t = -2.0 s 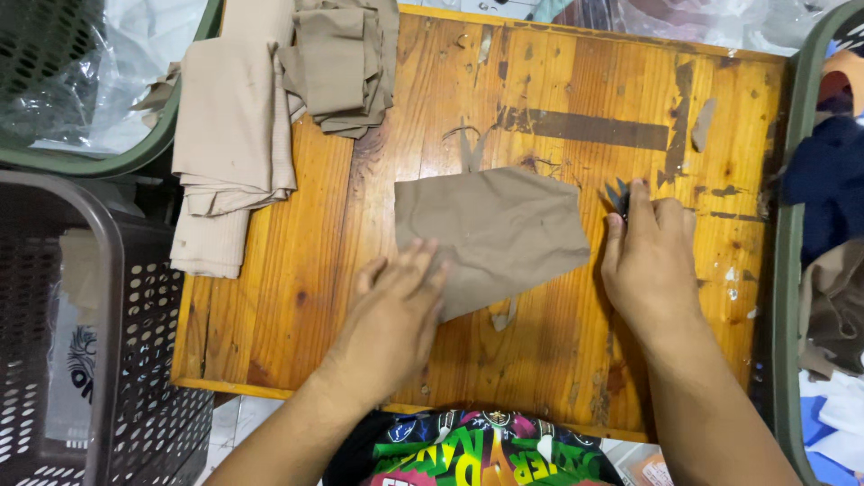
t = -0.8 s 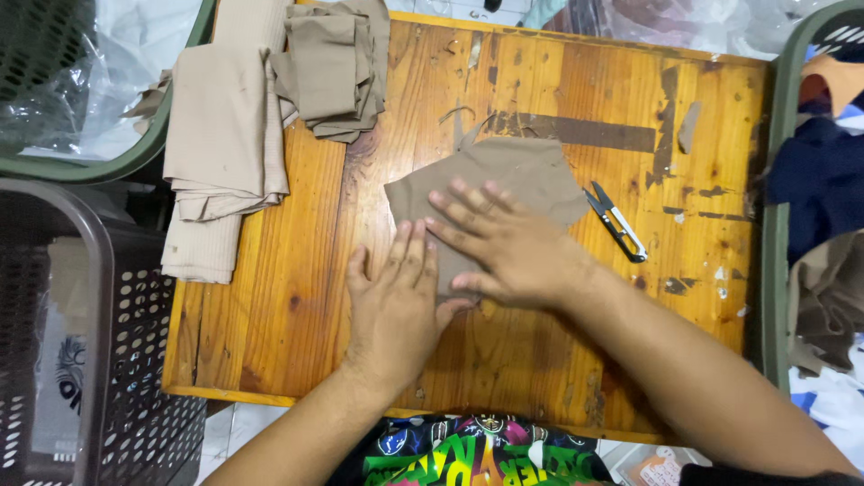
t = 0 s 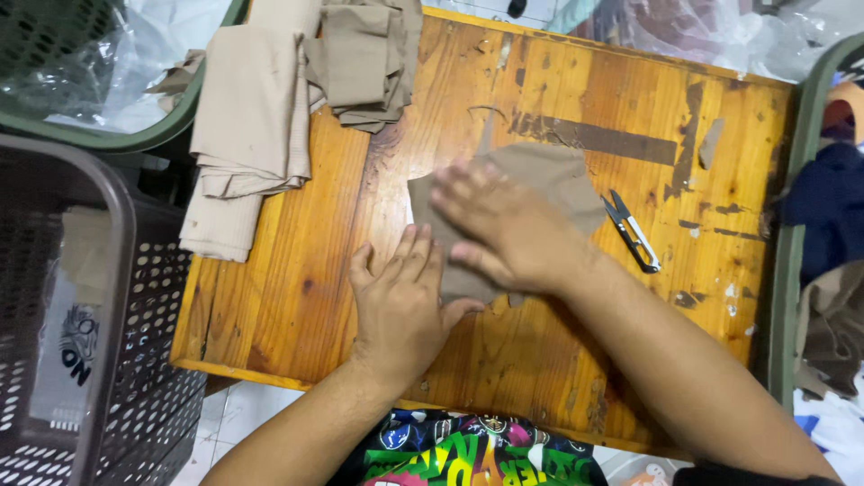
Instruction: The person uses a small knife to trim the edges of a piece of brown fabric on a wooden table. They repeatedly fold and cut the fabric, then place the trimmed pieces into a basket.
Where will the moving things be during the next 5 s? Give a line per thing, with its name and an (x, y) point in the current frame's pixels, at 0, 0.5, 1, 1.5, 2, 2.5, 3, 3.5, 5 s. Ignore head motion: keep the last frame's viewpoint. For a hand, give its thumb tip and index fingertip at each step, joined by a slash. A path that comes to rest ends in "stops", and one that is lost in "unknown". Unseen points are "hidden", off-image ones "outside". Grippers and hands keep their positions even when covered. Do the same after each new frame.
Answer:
black and silver thread snips: (630, 232) (630, 232) (630, 232) (630, 232) (630, 232) (630, 232) (630, 232) (630, 232) (589, 205)
left hand: (482, 308)/(440, 245) (479, 309)/(440, 269) (484, 305)/(442, 266) (485, 306)/(443, 266) (473, 309)/(451, 265) (475, 306)/(452, 263) (456, 286)/(453, 265) (461, 278)/(456, 259) (537, 146)/(505, 90)
right hand: (447, 257)/(428, 196) (438, 250)/(400, 214) (491, 267)/(472, 203) (536, 292)/(534, 217) (532, 262)/(546, 195) (576, 205)/(613, 146) (542, 281)/(570, 206) (510, 229)/(518, 194) (541, 199)/(541, 198)

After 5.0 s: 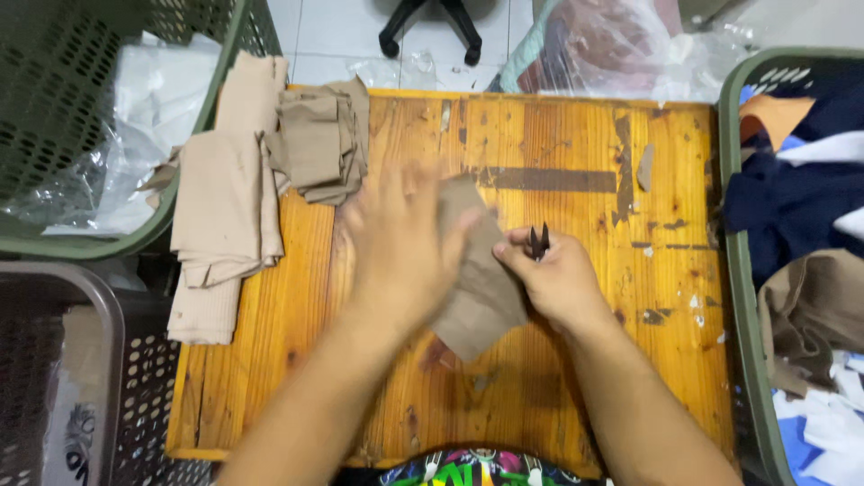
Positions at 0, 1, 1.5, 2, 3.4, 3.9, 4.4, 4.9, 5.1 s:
brown fabric piece: (473, 270) (475, 244) (449, 227) (451, 229) (456, 233) (458, 237) (468, 245) (470, 248) (477, 252)
black and silver thread snips: (540, 248) (574, 246) (548, 252) (528, 249) (532, 258) (532, 248) (535, 251) (533, 249) (546, 245)
left hand: (473, 210)/(440, 164) (458, 209)/(464, 193) (450, 207)/(446, 187) (493, 238)/(465, 199) (500, 237)/(485, 214) (493, 237)/(476, 207) (507, 235)/(500, 222) stops
right hand: (497, 248)/(499, 246) (526, 241)/(529, 232) (511, 256)/(511, 244) (536, 241)/(503, 213) (530, 263)/(535, 247) (537, 251)/(539, 241) (541, 260)/(546, 247) (542, 256)/(546, 246) (553, 252)/(560, 240)

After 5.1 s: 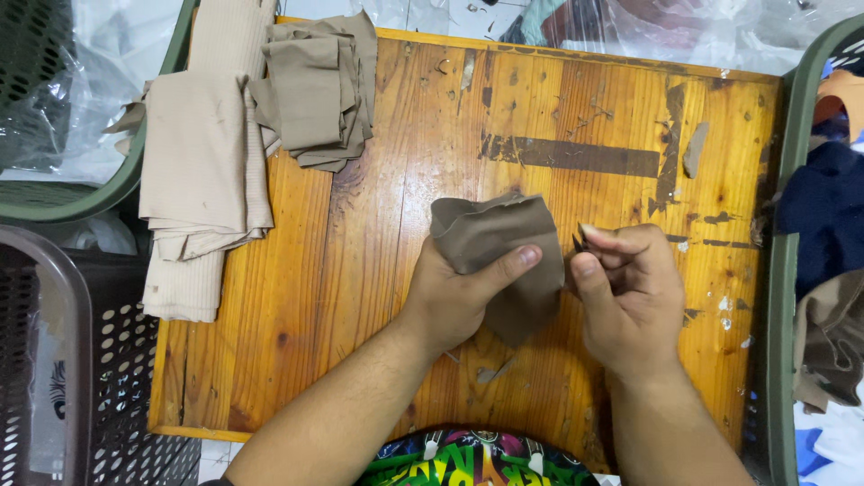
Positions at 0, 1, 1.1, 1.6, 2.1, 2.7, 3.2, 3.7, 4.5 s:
brown fabric piece: (502, 257) (508, 267) (508, 267) (510, 270) (524, 292) (524, 293) (526, 292) (471, 228) (466, 236)
black and silver thread snips: (582, 248) (573, 258) (571, 260) (576, 256) (593, 256) (585, 258) (587, 256) (611, 233) (624, 253)
left hand: (544, 246)/(539, 222) (543, 262)/(546, 228) (540, 260)/(543, 226) (529, 250)/(533, 219) (545, 272)/(549, 240) (543, 273)/(551, 241) (549, 276)/(555, 246) (447, 193)/(472, 166) (525, 240)/(502, 199)
right hand: (587, 254)/(596, 240) (576, 264)/(582, 251) (577, 266)/(583, 256) (577, 264)/(583, 254) (599, 266)/(603, 250) (594, 268)/(599, 253) (591, 265)/(596, 252) (607, 242)/(587, 210) (560, 258)/(579, 245)

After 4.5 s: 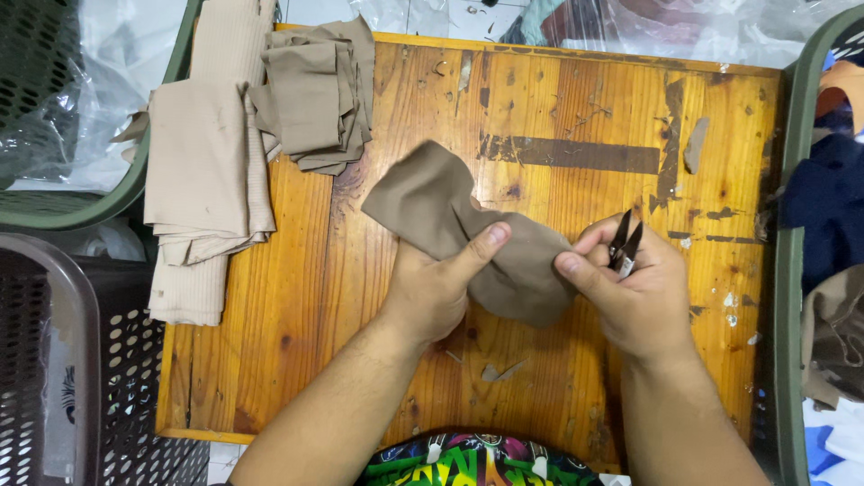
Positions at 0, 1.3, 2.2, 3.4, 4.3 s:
brown fabric piece: (466, 236) (468, 237) (494, 248) (487, 254) (475, 253)
black and silver thread snips: (624, 251) (605, 256) (673, 238) (613, 263) (560, 261)
left hand: (523, 239)/(501, 199) (514, 256)/(508, 230) (533, 280)/(522, 238) (528, 283)/(522, 248) (520, 255)/(528, 241)
right hand: (560, 257)/(579, 244) (552, 290)/(557, 217) (622, 224)/(626, 184) (548, 282)/(554, 237) (568, 263)/(538, 242)

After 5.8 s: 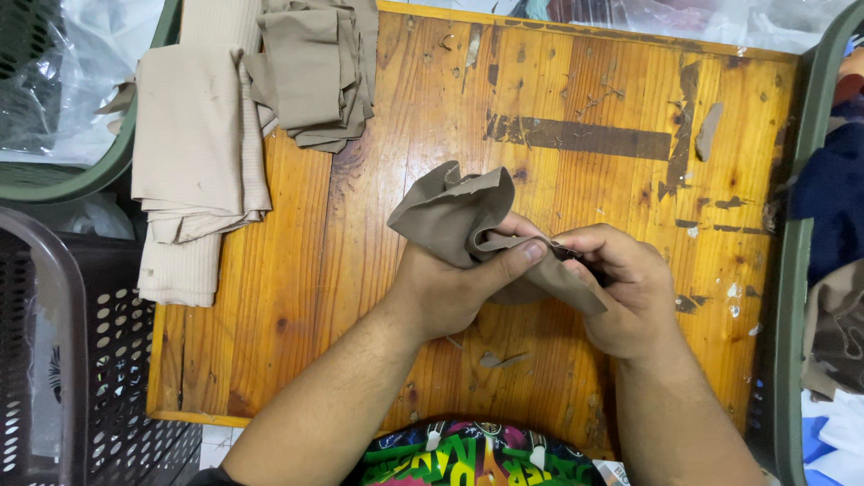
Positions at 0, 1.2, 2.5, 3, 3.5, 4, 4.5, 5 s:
brown fabric piece: (486, 232) (481, 229) (472, 219) (481, 221) (473, 213) (471, 213) (478, 218) (483, 220)
black and silver thread snips: (581, 262) (606, 255) (581, 265) (578, 267) (575, 265) (582, 265) (576, 267) (571, 270)
left hand: (544, 244)/(545, 235) (542, 252)/(530, 233) (533, 253)/(527, 217) (534, 256)/(522, 175) (533, 256)/(532, 196) (535, 255)/(530, 213) (532, 257)/(531, 179) (537, 263)/(540, 209)
right hand: (560, 262)/(549, 250) (562, 253)/(580, 252) (561, 270)/(558, 253) (558, 270)/(552, 255) (556, 270)/(554, 256) (564, 263)/(557, 256) (555, 271)/(553, 256) (550, 273)/(547, 262)

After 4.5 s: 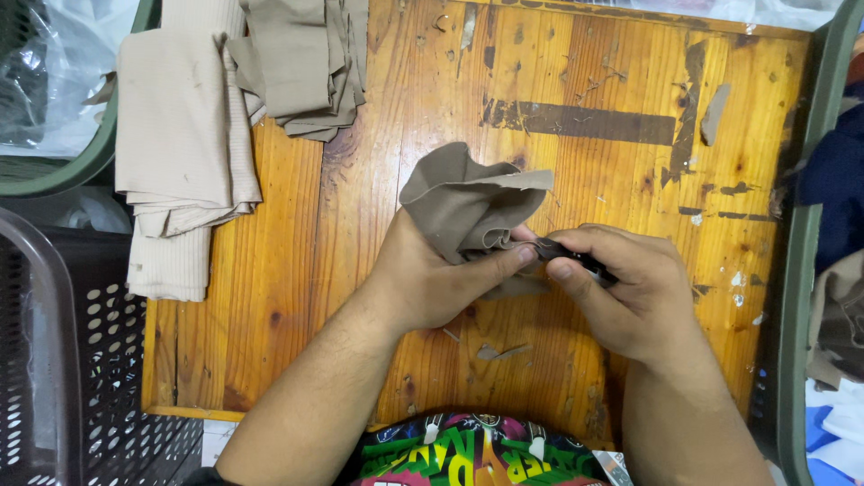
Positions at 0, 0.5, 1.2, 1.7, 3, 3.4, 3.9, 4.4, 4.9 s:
brown fabric piece: (473, 209) (478, 212) (485, 214) (459, 195) (481, 199) (487, 276) (518, 232) (503, 253) (504, 282)
black and silver thread snips: (575, 259) (570, 262) (568, 264) (591, 231) (609, 283) (646, 264) (636, 236) (642, 263) (625, 275)
left hand: (529, 250)/(528, 168) (535, 256)/(538, 199) (535, 262)/(542, 200) (516, 215)/(509, 184) (451, 209)/(467, 175) (411, 164)/(456, 151) (486, 257)/(501, 201) (455, 278)/(454, 247) (453, 299)/(438, 285)
right hand: (553, 263)/(551, 248) (549, 265)/(545, 254) (547, 271)/(544, 252) (556, 239)/(568, 188) (562, 264)/(587, 227) (574, 288)/(606, 196) (563, 259)/(584, 223) (588, 262)/(597, 266) (555, 293)/(568, 278)

